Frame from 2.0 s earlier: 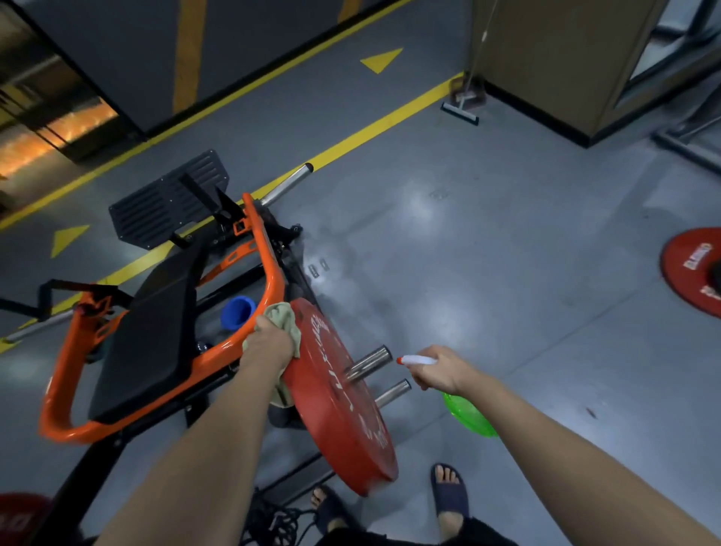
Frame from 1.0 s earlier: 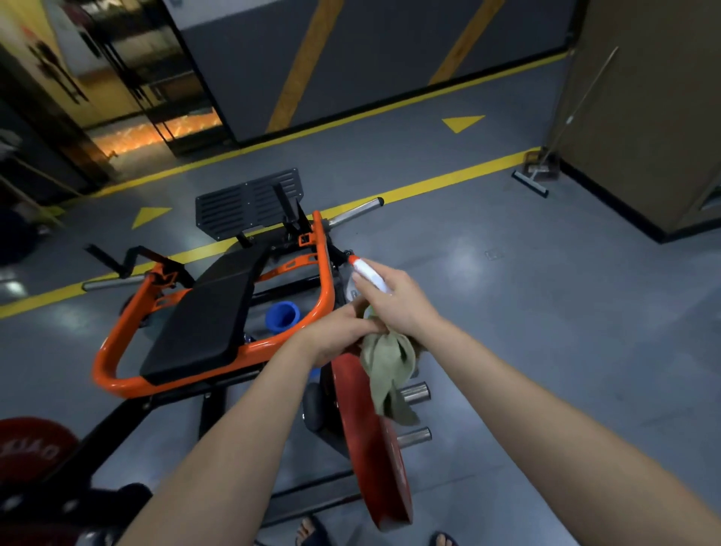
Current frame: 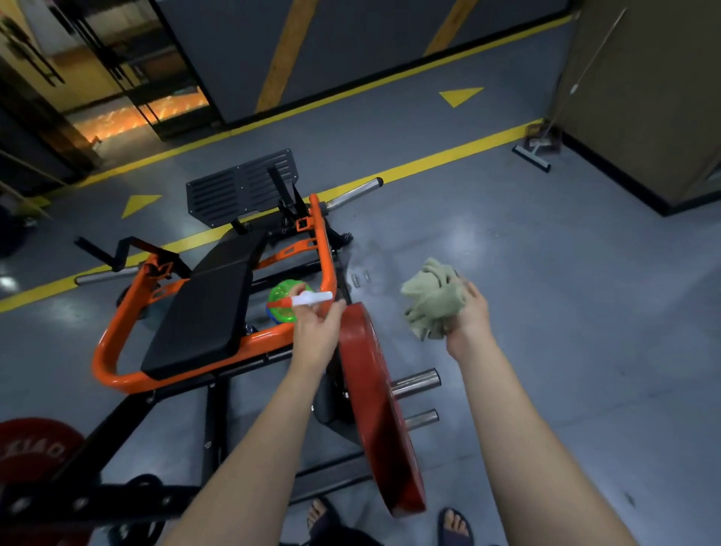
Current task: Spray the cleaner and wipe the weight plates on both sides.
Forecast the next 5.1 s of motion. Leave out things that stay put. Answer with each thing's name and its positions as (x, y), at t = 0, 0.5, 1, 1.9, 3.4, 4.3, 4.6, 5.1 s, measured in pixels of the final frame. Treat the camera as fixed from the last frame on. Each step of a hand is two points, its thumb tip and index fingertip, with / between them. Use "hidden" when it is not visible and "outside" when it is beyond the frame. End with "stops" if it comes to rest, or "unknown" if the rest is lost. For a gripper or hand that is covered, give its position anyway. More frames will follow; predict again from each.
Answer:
green spray bottle: (293, 301) (304, 347) (308, 356) (310, 353) (288, 361) (304, 351) (303, 342) (287, 339)
pale green cloth: (433, 298) (384, 369) (398, 388) (409, 407) (385, 349) (388, 354) (383, 352) (372, 328)
left hand: (343, 300)/(315, 286) (357, 335)/(319, 325) (351, 326)/(322, 339) (348, 336)/(326, 342) (325, 326)/(296, 327) (342, 341)/(329, 341) (338, 327)/(324, 326) (325, 332)/(306, 326)
right hand: (442, 278)/(439, 277) (390, 352)/(394, 351) (391, 374)/(393, 366) (409, 407)/(410, 395) (383, 332)/(384, 346) (380, 345)/(381, 350) (367, 361)/(388, 340) (364, 328)/(381, 325)

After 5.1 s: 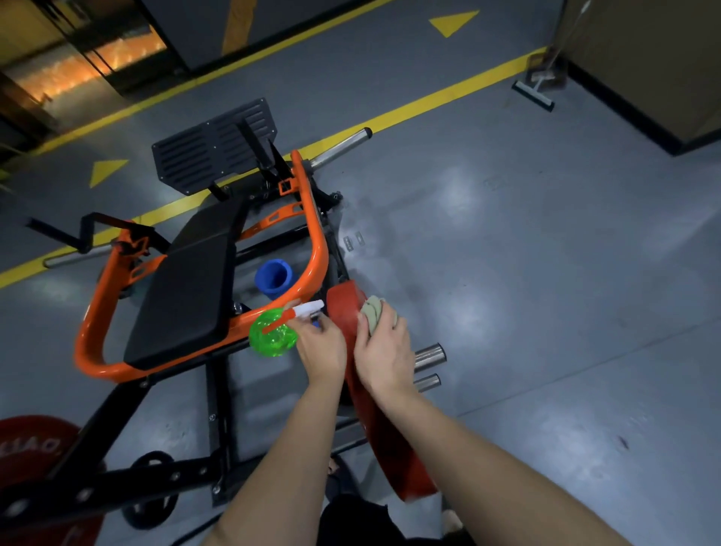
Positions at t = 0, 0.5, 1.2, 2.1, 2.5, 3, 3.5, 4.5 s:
green spray bottle: (276, 330) (281, 372) (296, 384) (294, 381) (293, 378) (290, 358) (282, 339) (289, 379)
pale green cloth: (372, 312) (408, 405) (413, 391) (390, 344) (403, 363) (403, 369) (387, 323) (400, 348)
left hand: (318, 320)/(296, 313) (322, 343)/(310, 351) (325, 337)/(310, 355) (323, 336)/(304, 352) (323, 338)/(307, 350) (320, 306)/(300, 321) (307, 300)/(287, 308) (327, 328)/(303, 354)
right hand: (363, 315)/(381, 306) (406, 380)/(406, 393) (397, 364)/(399, 371) (387, 338)/(386, 329) (404, 346)/(406, 350) (394, 356)/(403, 369) (337, 359)/(389, 316) (395, 343)/(399, 337)

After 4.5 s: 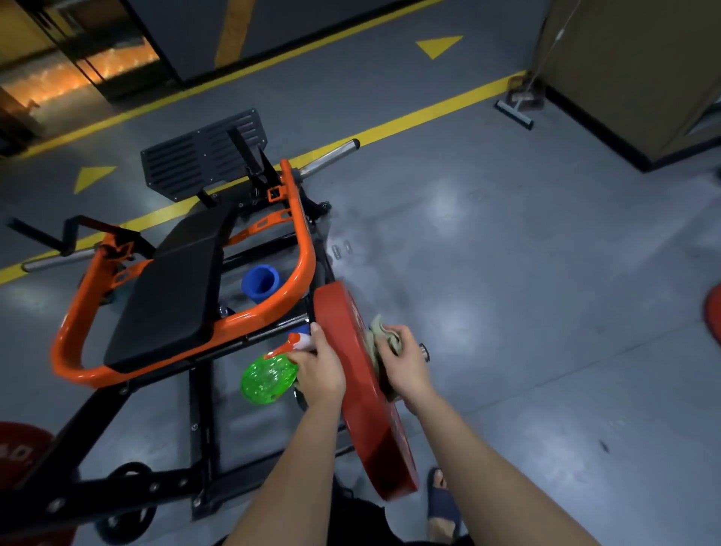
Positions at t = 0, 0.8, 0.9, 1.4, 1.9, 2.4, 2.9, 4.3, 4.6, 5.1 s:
green spray bottle: (272, 375) (270, 359) (271, 353) (263, 313) (269, 336) (274, 339) (261, 343) (284, 341) (283, 343) (279, 326)
pale green cloth: (382, 346) (398, 401) (394, 388) (398, 397) (390, 394) (365, 342) (346, 299) (380, 356) (373, 351) (369, 347)
red weight plate: (364, 390) (364, 390) (364, 390) (364, 390) (364, 390) (355, 386) (360, 388) (366, 390) (366, 390) (349, 389)
left hand: (310, 324)/(287, 351) (312, 317)/(282, 337) (313, 314)/(287, 329) (303, 294)/(285, 297) (306, 303)/(279, 307) (306, 313)/(289, 315) (296, 314)/(271, 312) (321, 313)/(294, 315) (321, 314)/(294, 318) (301, 293)/(296, 299)
right hand: (377, 340)/(381, 336) (388, 396)/(394, 383) (381, 369)/(386, 362) (385, 375)/(391, 371) (386, 375)/(386, 380) (341, 357)/(369, 333) (330, 303)/(349, 290) (380, 361)/(379, 365) (368, 333)/(377, 353) (342, 368)/(377, 339)

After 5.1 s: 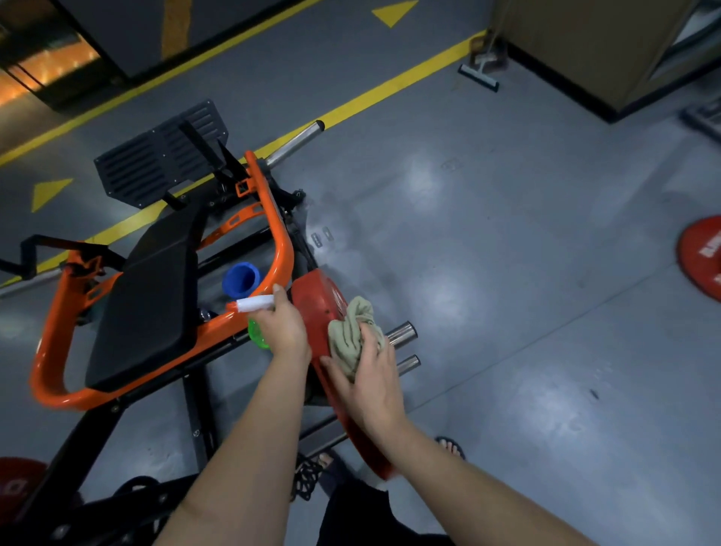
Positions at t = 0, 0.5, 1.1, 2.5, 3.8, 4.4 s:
green spray bottle: (258, 324) (276, 336) (289, 359) (283, 366) (284, 351) (284, 355)
pale green cloth: (353, 332) (331, 280) (360, 341) (343, 285) (352, 323) (360, 338)
red weight plate: (338, 377) (351, 384) (353, 379) (353, 379) (337, 376) (353, 378)
left hand: (276, 288)/(273, 295) (260, 314)/(277, 328) (275, 323)/(272, 345) (278, 343)/(287, 347) (286, 321)/(288, 333) (284, 328)/(287, 337)
right hand: (327, 358)/(360, 324) (310, 288)/(334, 285) (365, 325)/(359, 342) (338, 294)/(333, 300) (324, 339)/(345, 320) (363, 330)/(357, 349)

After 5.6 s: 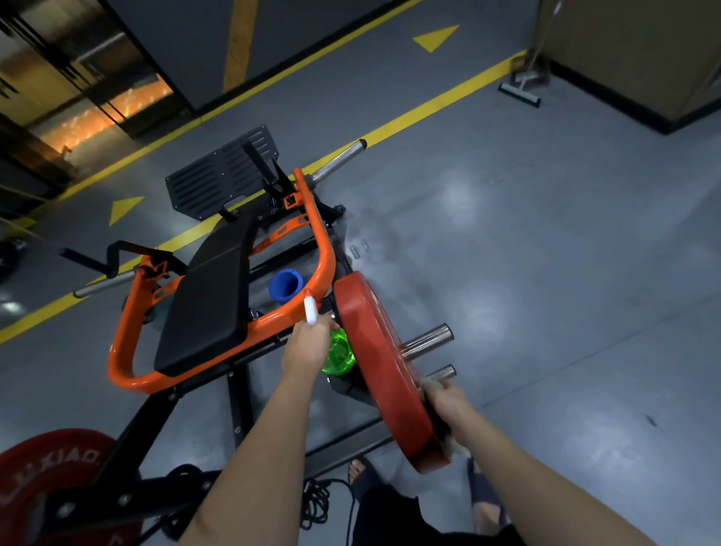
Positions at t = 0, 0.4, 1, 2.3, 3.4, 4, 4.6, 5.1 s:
pale green cloth: (433, 396) (403, 318) (364, 261) (386, 309) (420, 382) (399, 319) (375, 272) (406, 358)
right hand: (414, 376)/(417, 390) (376, 331)/(394, 318) (345, 271)/(356, 273) (375, 306)/(378, 310) (407, 353)/(411, 379) (385, 316)/(399, 322) (364, 265)/(365, 281) (399, 327)/(395, 341)

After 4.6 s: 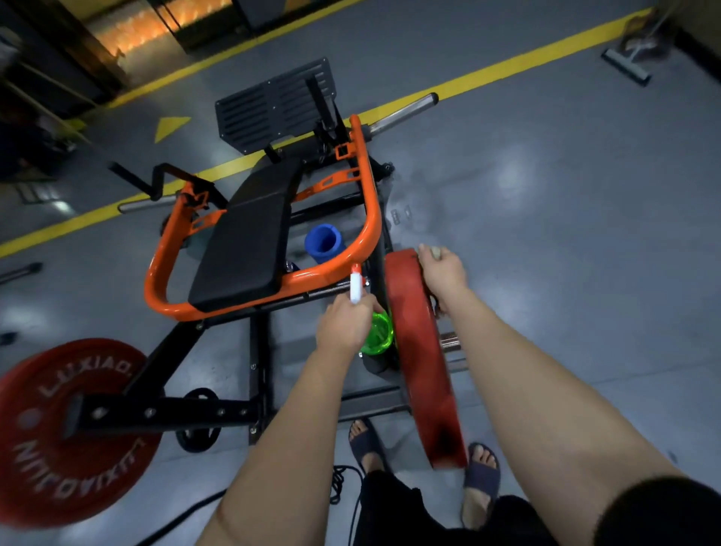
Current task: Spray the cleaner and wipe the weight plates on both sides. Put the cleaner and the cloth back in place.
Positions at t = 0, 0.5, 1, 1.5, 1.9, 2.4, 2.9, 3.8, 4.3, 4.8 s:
green spray bottle: (375, 330) (377, 334) (380, 333) (375, 324) (381, 331) (383, 330) (377, 370) outside outside outside
pale green cloth: (435, 254) (452, 356) (464, 324) (462, 307) (460, 395) (454, 343) (340, 385) (57, 489) outside outside
left hand: (381, 301)/(382, 306) (383, 308)/(389, 313) (384, 305)/(384, 312) (383, 300)/(381, 307) (388, 307)/(391, 311) (388, 309)/(387, 311) (381, 343)/(386, 352) outside outside outside
right hand: (424, 245)/(421, 262) (451, 322)/(443, 335) (454, 327)/(456, 332) (427, 262)/(432, 269) (468, 364)/(461, 386) (456, 367)/(452, 366) (466, 370)/(454, 381) (52, 463)/(61, 460) outside outside

